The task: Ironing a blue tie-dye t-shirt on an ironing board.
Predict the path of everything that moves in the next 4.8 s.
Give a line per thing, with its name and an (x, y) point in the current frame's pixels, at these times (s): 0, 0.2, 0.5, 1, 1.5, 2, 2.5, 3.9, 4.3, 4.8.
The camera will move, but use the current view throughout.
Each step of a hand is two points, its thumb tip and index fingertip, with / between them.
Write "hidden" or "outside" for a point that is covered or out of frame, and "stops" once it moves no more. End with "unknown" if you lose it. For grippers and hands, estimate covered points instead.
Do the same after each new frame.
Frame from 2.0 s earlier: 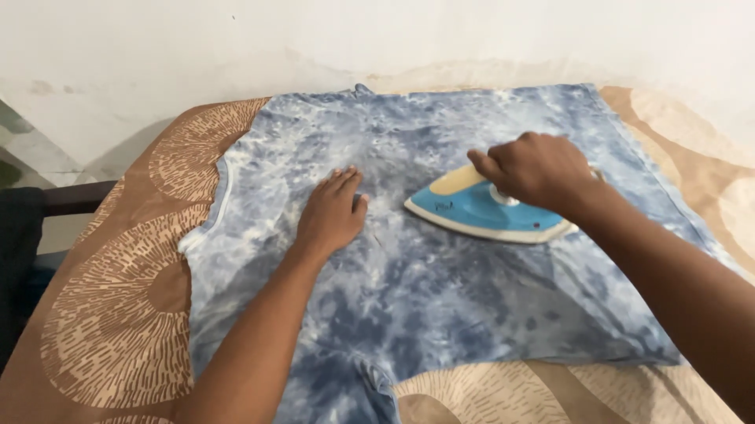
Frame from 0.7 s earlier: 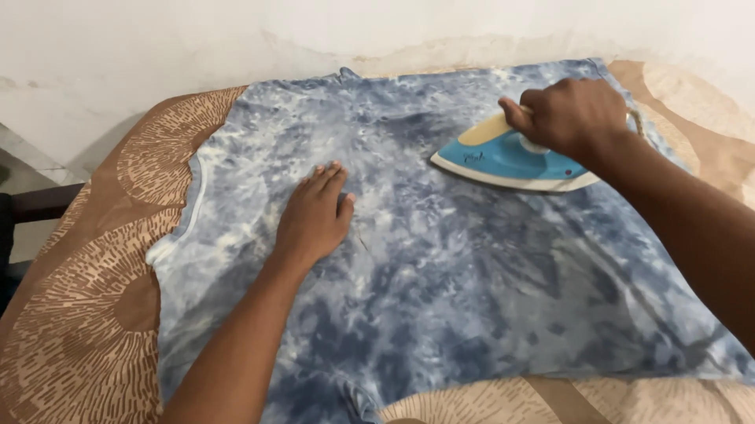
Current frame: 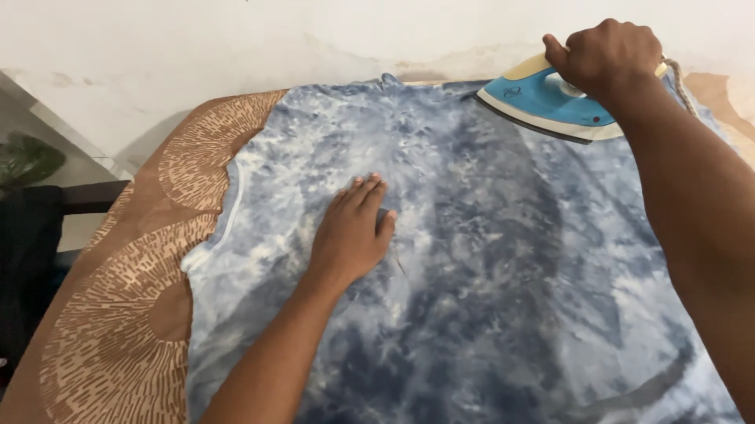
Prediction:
blue and cream clothes iron: (563, 99) (563, 97) (583, 127) (608, 273) (515, 268) (336, 291) (535, 309) (438, 351) (375, 355) (705, 294)
left hand: (390, 213)/(380, 184) (390, 213)/(380, 183) (389, 214)/(380, 182) (393, 213)/(384, 183) (380, 203)/(377, 182) (259, 206)/(261, 183) (267, 212)/(267, 196) (275, 212)/(268, 195) (273, 213)/(267, 195) (275, 218)/(274, 201)
right hand: (551, 43)/(578, 65) (556, 42)/(573, 62) (575, 71)/(583, 89) (600, 215)/(616, 235) (494, 216)/(518, 229) (295, 229)/(344, 253) (519, 251)/(544, 271) (412, 294)/(443, 303) (344, 296)/(384, 310) (714, 232)/(729, 257)

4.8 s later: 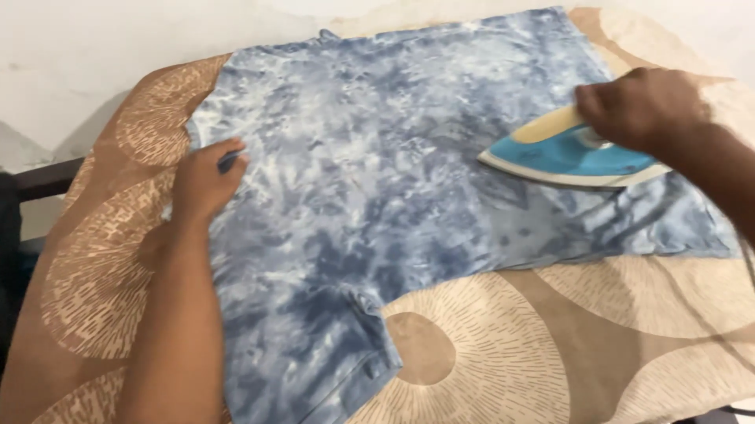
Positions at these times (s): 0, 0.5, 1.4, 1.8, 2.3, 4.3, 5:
blue and cream clothes iron: (580, 147) (571, 148) (288, 151) (449, 114) (571, 104) (562, 67) (389, 79)
left hand: (245, 157)/(240, 145) (247, 158)/(238, 144) (206, 139)/(214, 140) (216, 147)/(220, 142) (236, 159)/(223, 140) (244, 157)/(211, 125) (268, 151)/(226, 126)
right hand: (576, 96)/(593, 118) (569, 95)/(579, 113) (252, 103)/(288, 120) (431, 65)/(451, 82) (571, 45)/(579, 54) (576, 22)/(577, 14) (372, 24)/(386, 35)

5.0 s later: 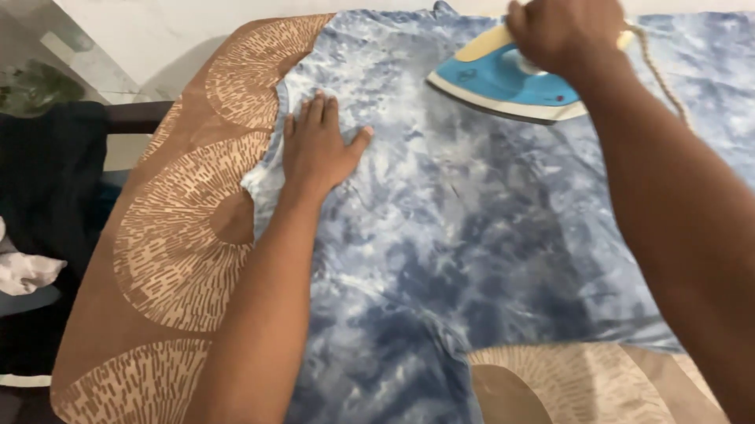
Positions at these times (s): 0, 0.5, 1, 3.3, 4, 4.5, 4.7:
blue and cream clothes iron: (520, 77) (381, 70) (429, 68) (390, 65) (706, 103) (582, 96) (506, 98)
left hand: (368, 131)/(329, 96) (373, 132)/(329, 97) (368, 130)/(330, 97) (357, 135)/(320, 101) (346, 132)/(313, 100) stops
right hand: (523, 9)/(533, 25) (369, 7)/(380, 10) (410, 5)/(434, 19) outside/(399, 12) (722, 26)/(734, 40) (578, 31)/(594, 49) (494, 33)/(517, 50)

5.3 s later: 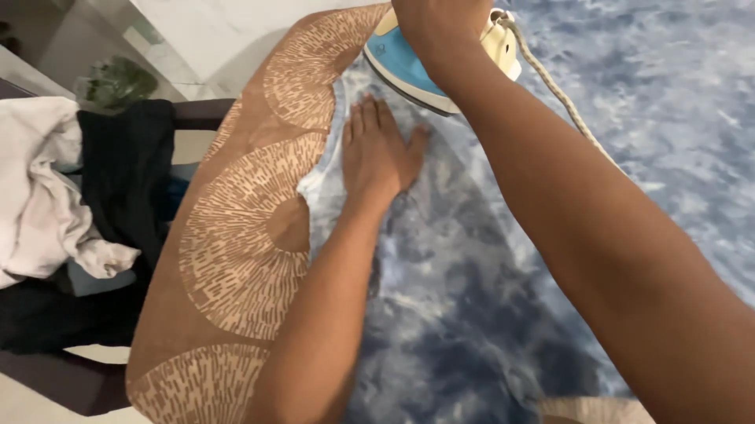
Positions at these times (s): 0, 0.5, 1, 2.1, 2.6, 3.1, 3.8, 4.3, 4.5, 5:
blue and cream clothes iron: (539, 79) (470, 67) outside (490, 31) (460, 23) (672, 59) outside outside outside (716, 61)
left hand: (422, 127)/(375, 96) (421, 128)/(372, 94) (428, 136)/(424, 91) (483, 110)/(454, 74) (478, 109)/(446, 72) (478, 114)/(450, 78) (475, 114)/(448, 79) (475, 115)/(445, 79) (477, 114)/(449, 80) (476, 124)/(457, 90)

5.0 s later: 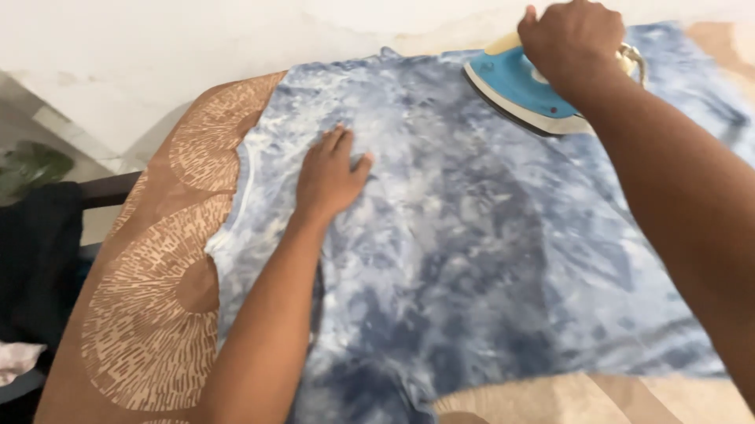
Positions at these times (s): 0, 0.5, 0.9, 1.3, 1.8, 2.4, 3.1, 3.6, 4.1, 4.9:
blue and cream clothes iron: (539, 86) (689, 124) (625, 107) (554, 81) (489, 58) (657, 123) (587, 104) (538, 62) (556, 86) (645, 175)
left hand: (369, 158)/(349, 131) (365, 156)/(349, 132) (362, 156)/(344, 134) (359, 154)/(339, 131) (359, 150)/(340, 127) (354, 155)/(341, 133) (354, 156)/(336, 134) (353, 156)/(336, 134) stops
right hand: (531, 10)/(557, 29) (709, 46)/(736, 89) (631, 26)/(667, 60) unknown

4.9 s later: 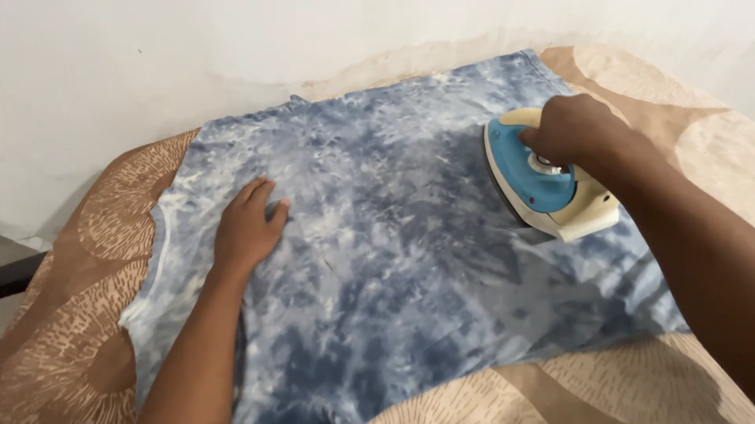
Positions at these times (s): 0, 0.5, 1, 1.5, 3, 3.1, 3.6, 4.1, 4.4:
blue and cream clothes iron: (546, 173) (521, 109) (508, 73) (539, 97) (534, 80) (533, 74) (538, 80) (598, 158) (614, 189)
right hand: (526, 141)/(557, 159) (516, 74)/(524, 77) (510, 43)/(513, 41) (526, 71)/(543, 81) (536, 51)/(541, 47) (535, 44)/(541, 40) (531, 53)/(542, 62) (582, 129)/(605, 144) (592, 153)/(626, 172)

